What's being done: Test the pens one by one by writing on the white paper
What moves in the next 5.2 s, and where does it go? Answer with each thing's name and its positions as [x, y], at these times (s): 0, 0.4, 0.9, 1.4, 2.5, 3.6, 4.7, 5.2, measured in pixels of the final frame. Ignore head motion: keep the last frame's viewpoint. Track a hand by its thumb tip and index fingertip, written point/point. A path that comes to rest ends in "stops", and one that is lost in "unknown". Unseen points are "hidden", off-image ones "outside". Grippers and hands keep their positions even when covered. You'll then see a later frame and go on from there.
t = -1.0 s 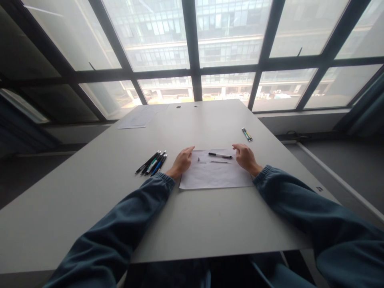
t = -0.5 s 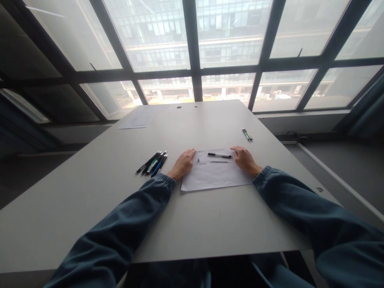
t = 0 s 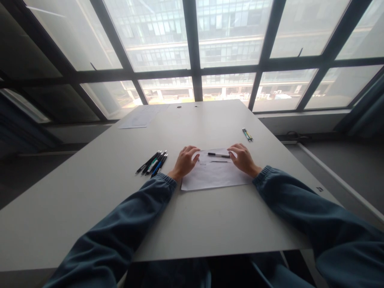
thin pen ink refill: [220, 162] [220, 162] [219, 161] [217, 157] [214, 159] [214, 162] [215, 155] [215, 157]
left hand: [198, 155]/[201, 151] [204, 163]/[205, 162] [204, 163]/[205, 164] [204, 161]/[204, 162] [207, 160]/[207, 160] [209, 162]/[210, 160] [203, 156]/[202, 156] [206, 157]/[205, 156]
right hand: [230, 153]/[226, 152] [224, 159]/[223, 161] [226, 161]/[224, 163] [225, 157]/[225, 160] [223, 159]/[221, 161] [220, 163]/[219, 165] [223, 157]/[222, 159] [222, 158]/[221, 161]

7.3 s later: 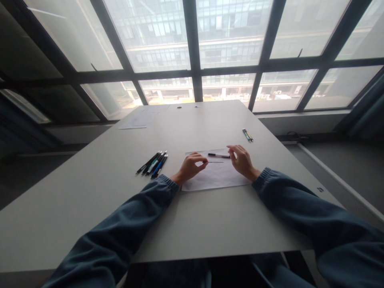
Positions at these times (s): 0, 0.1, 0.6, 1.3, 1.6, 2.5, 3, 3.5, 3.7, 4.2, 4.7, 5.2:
clear pen barrel with black grip: [220, 156] [220, 156] [220, 157] [225, 147] [225, 146] [225, 149] [217, 154] stops
thin pen ink refill: [215, 162] [215, 163] [215, 162] [201, 145] [203, 145] [204, 149] hidden hidden hidden hidden hidden hidden
left hand: [207, 162]/[208, 164] [207, 162]/[208, 164] [207, 162]/[208, 164] [194, 149]/[195, 151] [195, 150]/[196, 151] [196, 151]/[198, 152] [202, 156]/[204, 158] stops
right hand: [230, 151]/[225, 149] [230, 151]/[226, 149] [227, 157]/[227, 157] [232, 148]/[231, 149] [233, 147]/[231, 148] [234, 148]/[232, 149] [226, 154]/[225, 156] stops

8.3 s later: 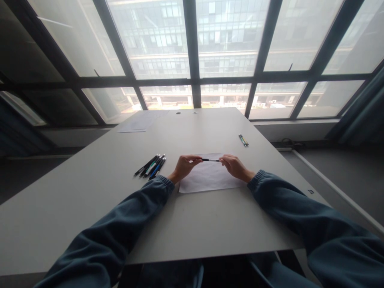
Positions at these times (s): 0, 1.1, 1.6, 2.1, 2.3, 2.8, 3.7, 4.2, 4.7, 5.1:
left hand: [203, 160]/[202, 158] [202, 158]/[200, 157] [202, 160]/[202, 157] [202, 160]/[201, 150] [196, 153]/[199, 162] [201, 158]/[200, 161] [197, 155]/[197, 161] [200, 156]/[198, 162] [202, 159]/[200, 155] [199, 156]/[198, 165]
right hand: [221, 160]/[219, 164] [220, 159]/[220, 155] [222, 160]/[221, 162] stops

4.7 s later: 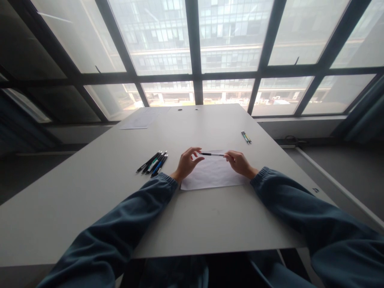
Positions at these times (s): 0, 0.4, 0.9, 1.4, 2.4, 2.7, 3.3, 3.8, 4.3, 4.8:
clear pen barrel with black grip: [215, 154] [215, 156] [215, 156] [216, 156] [226, 155] [229, 155] [234, 156] [233, 149] [233, 155] [229, 154]
small cone-shaped pen tip: [200, 153] hidden hidden hidden [214, 162] [219, 162] [222, 164] [221, 147] [219, 154] hidden
left hand: [204, 156]/[202, 152] [201, 153]/[199, 162] [203, 156]/[202, 161] [203, 156]/[201, 162] [202, 156]/[203, 163] [201, 155]/[202, 162] [200, 155]/[202, 157] [203, 163]/[205, 154] [208, 171]/[209, 160] unknown
right hand: [225, 156]/[227, 161] [224, 156]/[226, 162] [225, 156]/[226, 162] [226, 154]/[225, 161] [232, 145]/[231, 149] [241, 141]/[235, 150] [235, 148]/[233, 145] [238, 144]/[234, 146] [222, 155]/[222, 154] [218, 160]/[221, 161]

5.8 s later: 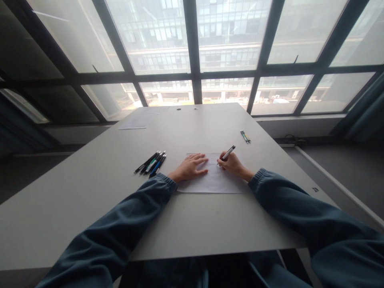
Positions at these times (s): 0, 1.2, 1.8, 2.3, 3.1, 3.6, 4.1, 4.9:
clear pen barrel with black grip: [227, 154] [215, 152] [212, 152] [211, 154] [248, 130] [251, 136] [249, 136] [247, 137]
left hand: [207, 171]/[209, 160] [201, 156]/[201, 158] [197, 152]/[197, 152] [197, 151]/[197, 151] [197, 150]/[200, 151] [196, 151]/[200, 153] stops
right hand: [217, 160]/[220, 161] [231, 144]/[221, 149] [223, 152]/[220, 152] [220, 156]/[219, 154] [252, 137]/[252, 135] [254, 140]/[255, 141] [252, 141]/[252, 140] [253, 141]/[252, 141]

